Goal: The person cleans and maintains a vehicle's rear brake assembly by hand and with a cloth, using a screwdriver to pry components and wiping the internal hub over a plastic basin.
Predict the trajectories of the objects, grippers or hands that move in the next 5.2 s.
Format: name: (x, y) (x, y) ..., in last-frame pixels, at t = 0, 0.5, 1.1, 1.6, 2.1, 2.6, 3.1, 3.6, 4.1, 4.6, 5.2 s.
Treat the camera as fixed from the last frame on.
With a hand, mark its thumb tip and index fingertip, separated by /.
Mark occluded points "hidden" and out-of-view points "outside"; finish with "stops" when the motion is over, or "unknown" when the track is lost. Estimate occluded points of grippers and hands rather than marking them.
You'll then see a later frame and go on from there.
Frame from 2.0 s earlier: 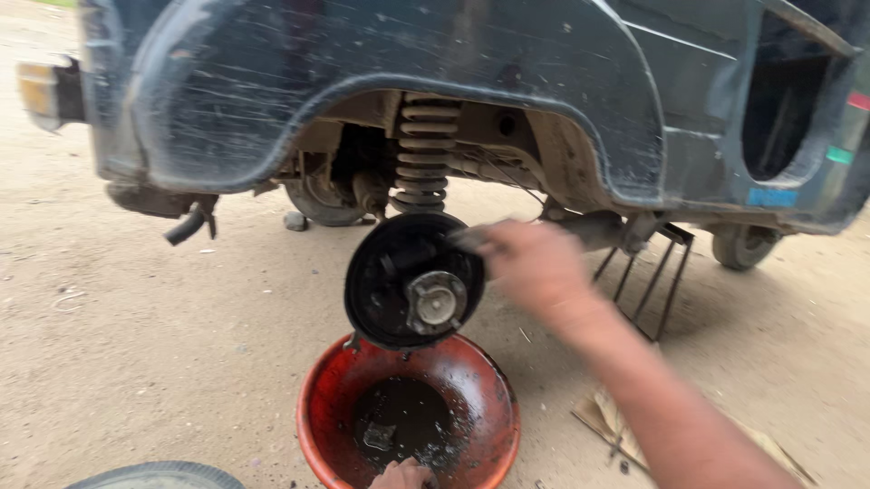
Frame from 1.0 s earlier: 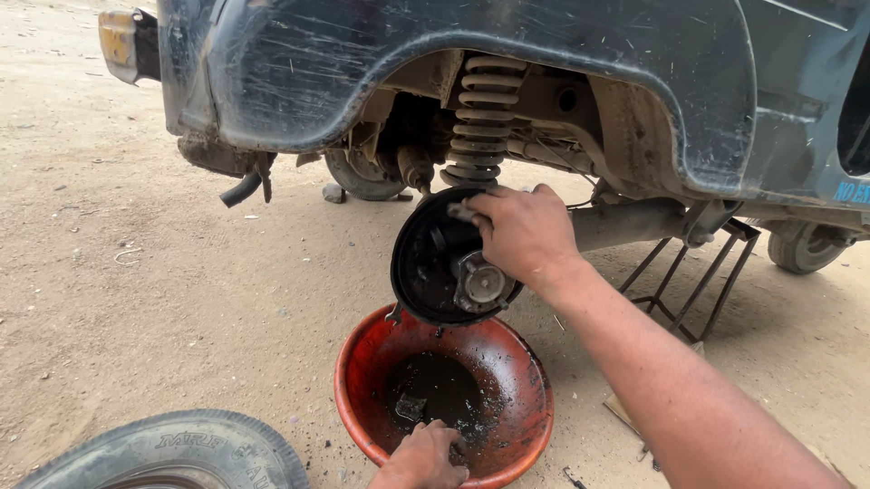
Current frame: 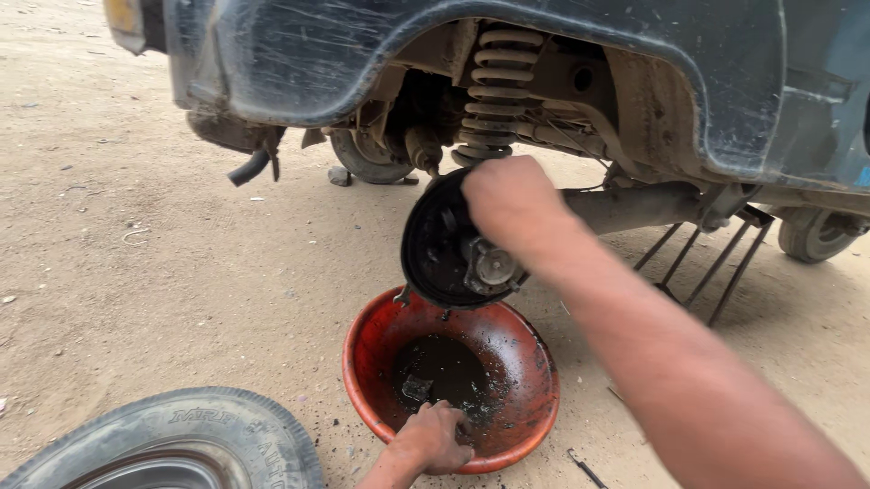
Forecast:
flat metal scraper blade: (475, 195) (466, 202) (476, 177) (526, 185) (536, 180) (545, 174) (470, 147) (469, 109) (437, 154) (427, 174) (398, 194)
right hand: (491, 195)/(483, 197) (490, 199)/(478, 186) (505, 200)/(474, 172) (480, 196)/(471, 182) (481, 208)/(463, 202) (487, 203)/(472, 201) (461, 184)/(432, 187) (437, 181)/(420, 192) (426, 209)/(419, 215) (422, 228)/(418, 231) (418, 224)/(414, 227)

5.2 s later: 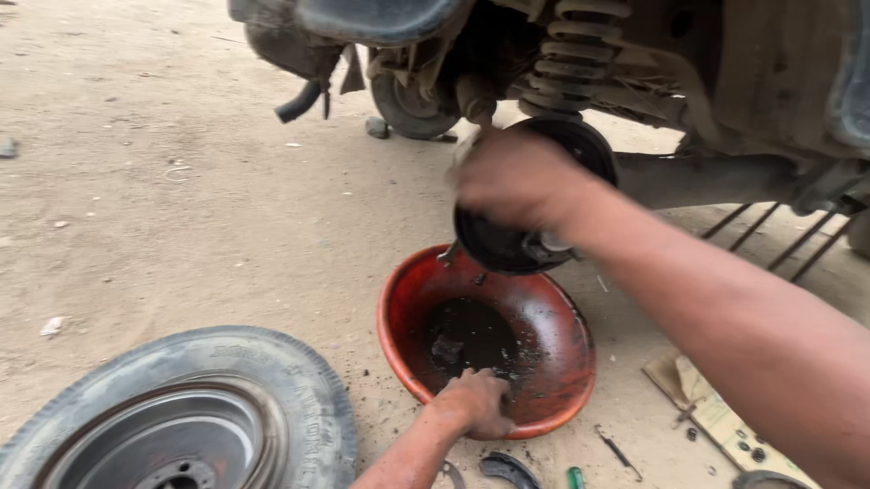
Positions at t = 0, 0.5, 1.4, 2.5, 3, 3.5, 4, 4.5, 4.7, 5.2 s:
flat metal scraper blade: (469, 147) (514, 90) (496, 338) (539, 274) (546, 269) (526, 251) (499, 304) (619, 486) stops
blue-grey cloth rag: hidden hidden hidden hidden hidden hidden hidden outside (490, 483) (633, 203)
left hand: (516, 431)/(509, 393) (515, 430)/(506, 390) (483, 313)/(481, 304) (527, 96)/(514, 96) (527, 104)/(516, 109) (524, 102)/(508, 126) (499, 117)/(496, 114) (488, 110)/(478, 117) (497, 99)/(487, 120) (506, 94)/(494, 129)
right hand: (487, 181)/(482, 184) (511, 159)/(491, 163) (493, 340)/(494, 316) (497, 276)/(503, 271) (527, 274)/(530, 268) (490, 253)/(497, 243) (484, 301)/(485, 305) outside outside/(491, 479) (640, 157)/(653, 134)

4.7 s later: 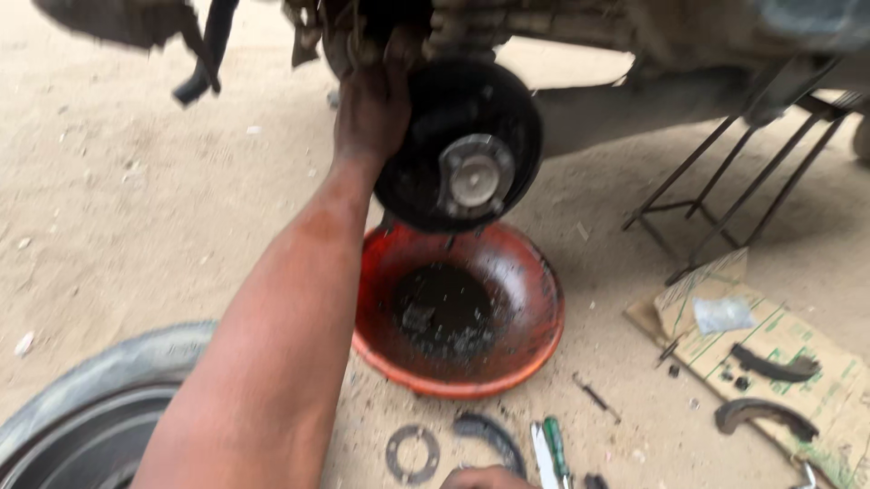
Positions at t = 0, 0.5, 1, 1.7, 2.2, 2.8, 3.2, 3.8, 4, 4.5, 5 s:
blue-grey cloth rag: (444, 445) (547, 147) (543, 115) (634, 186) (490, 243) (483, 266) (504, 204) (538, 157) (494, 239) (536, 158) (534, 96)
right hand: (465, 457)/(466, 441) (546, 96)/(557, 69) (537, 155)/(514, 114) (554, 120)/(543, 104) (521, 224)/(530, 182) (516, 231)/(517, 196) (497, 193)/(497, 163) (514, 151)/(523, 109) (491, 253)/(490, 226) (512, 172)/(512, 138) (523, 142)/(499, 109)

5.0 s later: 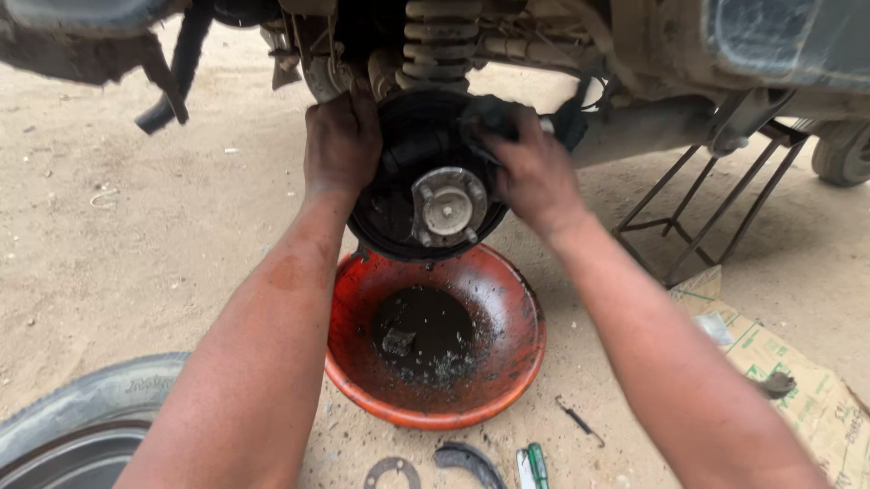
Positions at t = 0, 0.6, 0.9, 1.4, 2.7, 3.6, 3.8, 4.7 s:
blue-grey cloth rag: (506, 125) (503, 156) (462, 276) (404, 301) (431, 183) (426, 148) (395, 212) (446, 154)
left hand: (361, 82)/(367, 115) (359, 89)/(363, 117) (356, 85)/(363, 113) (361, 267)/(369, 236) (406, 169)/(433, 152) (396, 177)/(419, 152) (352, 220)/(369, 185) (437, 139)/(445, 121)
right hand: (497, 170)/(471, 138) (522, 161)/(506, 121) (489, 274)/(483, 254) (484, 209)/(453, 187) (462, 186)/(465, 171) (458, 183)/(458, 166) (457, 183)/(463, 162) (480, 325)/(483, 310)

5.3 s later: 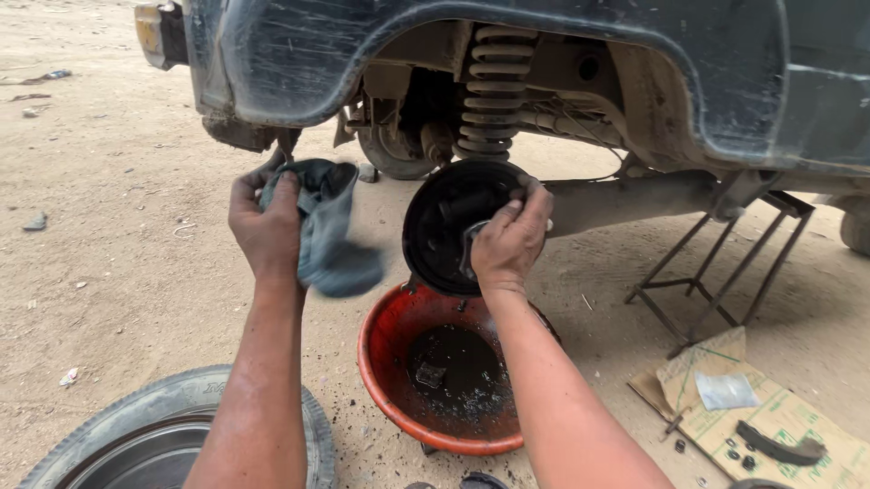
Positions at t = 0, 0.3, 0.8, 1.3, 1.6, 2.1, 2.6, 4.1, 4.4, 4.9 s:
blue-grey cloth rag: (324, 224) (449, 227) (432, 273) (468, 179) (471, 165) (364, 253) (409, 168) (415, 170) (417, 170) (407, 174)
green-handled screwdriver: outside outside outside outside outside outside outside (523, 183) (510, 186) (511, 152)
left hand: (313, 174)/(308, 167) (444, 186)/(471, 168) (402, 251)/(404, 230) (471, 156)/(462, 136) (471, 198)/(506, 173) (358, 214)/(334, 233) (387, 162)/(393, 173) (390, 173)/(400, 197) (391, 177)/(401, 196) (385, 177)/(398, 200)
right hand: (511, 201)/(518, 181) (503, 210)/(514, 184) (491, 213)/(505, 185) (492, 213)/(507, 183) (492, 215)/(507, 185) (558, 461)/(565, 476) outside (530, 179)/(534, 184) (522, 185)/(525, 189) (483, 159)/(493, 156)

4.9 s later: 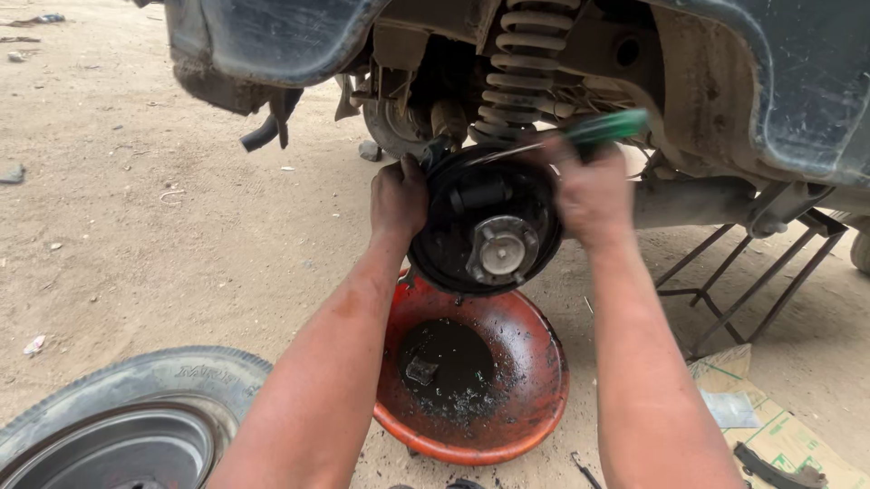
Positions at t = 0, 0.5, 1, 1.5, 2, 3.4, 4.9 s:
blue-grey cloth rag: (432, 152) (403, 195) (441, 131) (452, 123) (451, 115) (451, 120) (447, 121)
green-handled screwdriver: (574, 136) (474, 122) (422, 229) (429, 337) (606, 298) (554, 325) (559, 192)
left hand: (407, 154)/(418, 181) (377, 186)/(417, 182) (415, 95)/(443, 101) (489, 132)/(474, 129) (460, 116)/(453, 127) (452, 125)/(453, 136) (452, 127)/(454, 137)
right hand: (527, 143)/(536, 140) (453, 165)/(450, 146) (422, 263)/(411, 242) (455, 334)/(434, 311) (594, 283)/(588, 282) (557, 300)/(542, 297) (534, 188)/(552, 182)

